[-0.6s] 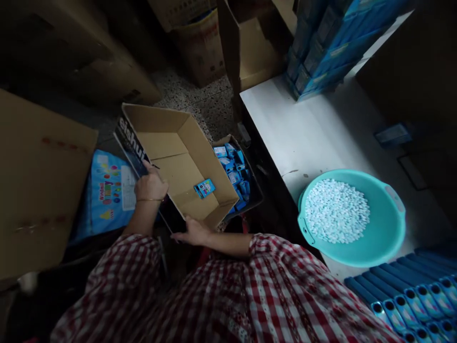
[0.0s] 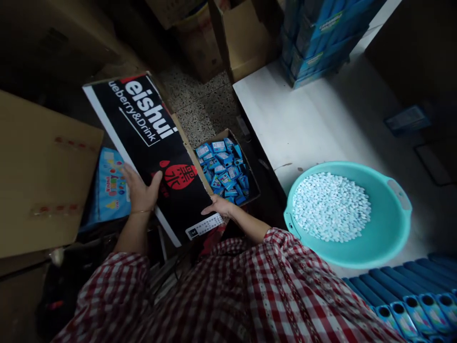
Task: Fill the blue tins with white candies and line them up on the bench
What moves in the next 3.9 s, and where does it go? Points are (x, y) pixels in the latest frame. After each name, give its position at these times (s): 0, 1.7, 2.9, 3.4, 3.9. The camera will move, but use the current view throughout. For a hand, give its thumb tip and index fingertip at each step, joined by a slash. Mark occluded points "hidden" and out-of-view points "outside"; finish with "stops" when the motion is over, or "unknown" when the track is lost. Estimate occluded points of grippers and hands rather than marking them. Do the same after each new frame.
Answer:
black printed cardboard box: (156, 157) outside hidden hidden hidden
left hand: (162, 174)/(127, 162) (90, 330)/(94, 303) outside unknown
right hand: (201, 216)/(201, 208) (147, 275)/(120, 299) outside (171, 258)/(175, 264) (213, 202)/(217, 203)

